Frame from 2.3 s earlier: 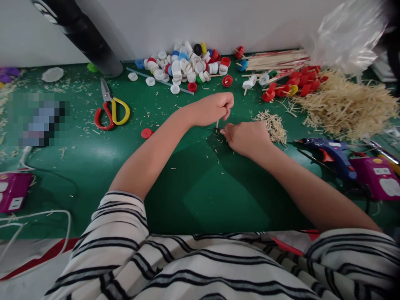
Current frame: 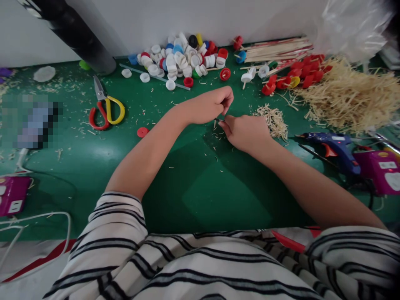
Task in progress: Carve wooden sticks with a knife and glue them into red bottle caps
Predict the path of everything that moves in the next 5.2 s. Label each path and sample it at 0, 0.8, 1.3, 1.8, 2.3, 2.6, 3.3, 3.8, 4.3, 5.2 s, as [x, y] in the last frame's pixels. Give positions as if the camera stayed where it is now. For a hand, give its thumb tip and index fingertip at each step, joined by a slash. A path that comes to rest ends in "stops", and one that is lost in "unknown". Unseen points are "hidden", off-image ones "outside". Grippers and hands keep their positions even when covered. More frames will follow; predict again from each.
thin knife blade: [219, 121] [218, 127] [221, 129] [218, 121] [219, 121] [218, 125] [220, 126] [219, 120] stops
left hand: [219, 114]/[226, 110] [215, 114]/[222, 108] [215, 115]/[221, 109] [217, 114]/[223, 111] [218, 114]/[225, 111] [215, 114]/[222, 109] [213, 112]/[219, 103] [211, 115]/[221, 102] [212, 117]/[222, 108] [216, 118]/[224, 112]
right hand: [222, 122]/[228, 124] [224, 128]/[228, 132] [228, 130]/[233, 137] [222, 122]/[228, 123] [223, 123]/[230, 126] [223, 127]/[229, 130] [226, 128]/[233, 133] [221, 123]/[228, 125] [221, 124]/[227, 125] [221, 125]/[226, 128]

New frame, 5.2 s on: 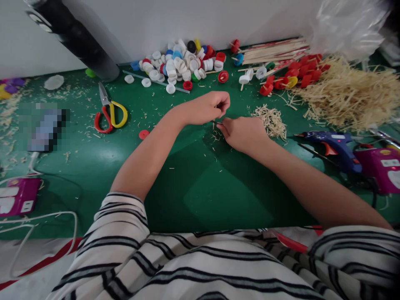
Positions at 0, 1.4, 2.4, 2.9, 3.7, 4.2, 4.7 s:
short wooden stick: [214, 124] [214, 120] [214, 126] [213, 123] [215, 128] [167, 111] [139, 161]
thin knife blade: [217, 122] hidden [221, 130] [230, 124] [223, 133] [220, 127] [149, 112]
red bottle cap with hole: [144, 134] [144, 134] [144, 134] [144, 134] [144, 134] [144, 134] [140, 155]
left hand: [215, 119]/[222, 113] [213, 117]/[219, 112] [218, 114]/[224, 115] [214, 113]/[216, 112] [218, 109]/[217, 116] [171, 93]/[170, 108] [142, 148]/[143, 150]

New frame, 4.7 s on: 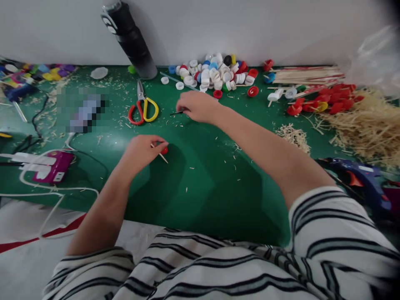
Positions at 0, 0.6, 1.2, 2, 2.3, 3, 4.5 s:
short wooden stick: [161, 155] [157, 162] [162, 166] [157, 161] [156, 160] stops
thin knife blade: [178, 112] [197, 132] [237, 157] [219, 149] [246, 152] [212, 167] [271, 206]
left hand: [167, 144]/[165, 146] [163, 150]/[163, 149] [172, 156]/[169, 150] [164, 150]/[160, 146] stops
right hand: [186, 111]/[179, 112] [201, 124]/[197, 130] [245, 150]/[236, 155] [216, 157]/[210, 162] [244, 162]/[234, 167] [215, 191]/[213, 193] [286, 207]/[268, 207]

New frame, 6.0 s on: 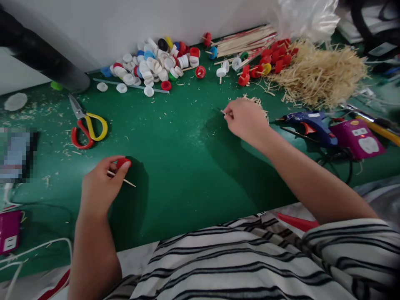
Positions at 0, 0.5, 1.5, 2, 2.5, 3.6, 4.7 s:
short wooden stick: [123, 179] [117, 177] [203, 113] [205, 114] [200, 114] [210, 122] [209, 116]
thin knife blade: [223, 112] [250, 94] [220, 128] [226, 128] [227, 127] [217, 122] [223, 122]
left hand: [128, 164]/[124, 160] [99, 161]/[104, 155] [211, 100]/[209, 97] [211, 98]/[214, 107] [196, 103]/[205, 101] [210, 110]/[205, 110] [210, 104]/[204, 106]
right hand: [225, 116]/[225, 118] [252, 100]/[251, 95] [227, 128]/[220, 130] [229, 127]/[222, 129] [230, 127]/[224, 128] [224, 123]/[222, 129] [227, 124]/[223, 122]

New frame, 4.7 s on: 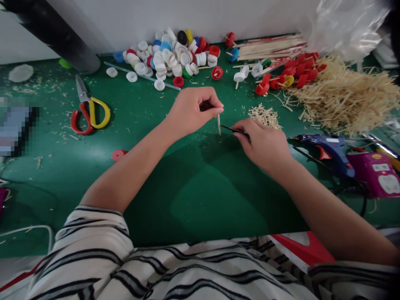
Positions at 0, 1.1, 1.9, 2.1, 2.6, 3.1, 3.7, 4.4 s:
thin knife blade: [233, 130] [221, 133] [219, 129] [219, 119] [221, 123] [222, 124] [220, 130] [220, 125]
right hand: [237, 133]/[233, 130] [227, 132]/[228, 136] [226, 131]/[228, 135] [226, 124]/[227, 129] [227, 126]/[230, 131] stops

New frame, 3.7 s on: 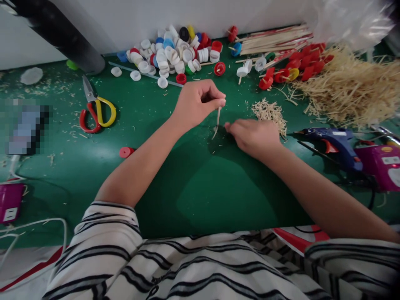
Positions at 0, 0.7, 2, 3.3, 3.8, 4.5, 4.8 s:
thin knife blade: [223, 127] [223, 121] [226, 120] [245, 114] [225, 119] [227, 119] [224, 128]
right hand: [231, 127]/[230, 130] [230, 124]/[232, 130] [233, 123]/[232, 128] [244, 119]/[248, 121] [230, 122]/[235, 124] [231, 124]/[236, 125] [229, 130]/[235, 133]

